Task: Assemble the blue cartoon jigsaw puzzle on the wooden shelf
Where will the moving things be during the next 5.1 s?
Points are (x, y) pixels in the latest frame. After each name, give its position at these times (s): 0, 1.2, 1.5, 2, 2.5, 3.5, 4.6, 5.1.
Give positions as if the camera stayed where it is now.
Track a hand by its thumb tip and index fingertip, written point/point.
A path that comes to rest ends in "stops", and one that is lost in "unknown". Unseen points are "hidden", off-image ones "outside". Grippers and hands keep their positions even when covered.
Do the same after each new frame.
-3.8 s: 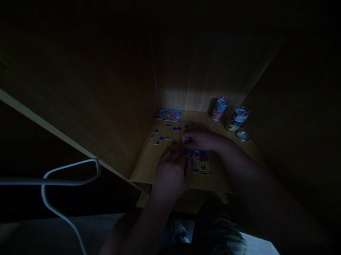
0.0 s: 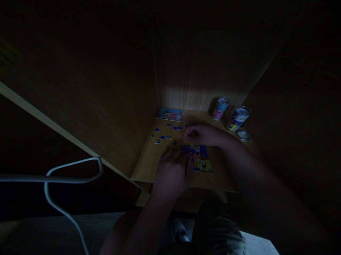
left hand: (189, 160)/(189, 160) (189, 160)/(189, 160) (189, 160)/(188, 161) (189, 161)/(188, 160) (189, 161)/(189, 161) (182, 156)/(182, 150) (180, 156)/(180, 152) (180, 155)/(181, 153)
right hand: (185, 140)/(185, 140) (187, 147)/(186, 147) (187, 147)/(187, 147) (184, 148)/(183, 148) (185, 148)/(184, 149) (187, 154)/(185, 151) stops

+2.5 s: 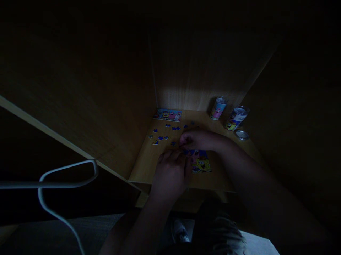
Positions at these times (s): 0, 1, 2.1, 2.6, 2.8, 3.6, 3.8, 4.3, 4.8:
partly assembled cartoon jigsaw puzzle: (196, 160) (196, 163) (197, 164) (197, 164) (197, 165) (197, 167) stops
left hand: (188, 162)/(187, 162) (180, 156)/(181, 150) (178, 156)/(179, 153) stops
right hand: (183, 148)/(183, 149) (186, 154)/(183, 152) (186, 156)/(183, 153) (186, 157)/(184, 153) (185, 155)/(184, 153) (185, 156)/(184, 154) (185, 158)/(184, 154) (186, 161)/(185, 154) (185, 158)/(186, 154)

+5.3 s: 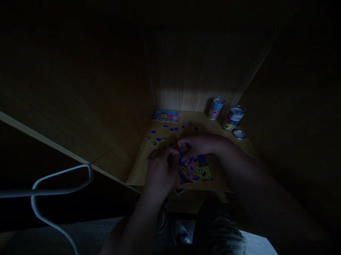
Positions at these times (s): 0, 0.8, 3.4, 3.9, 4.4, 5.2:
left hand: (176, 156)/(179, 156) (173, 152)/(174, 150) outside (198, 176)/(192, 156) (185, 174)/(184, 170) (187, 176)/(186, 170)
right hand: (182, 164)/(183, 154) (177, 152)/(179, 152) (186, 133)/(188, 136) (186, 133)/(188, 135) (180, 146)/(178, 146) (182, 153)/(181, 154)

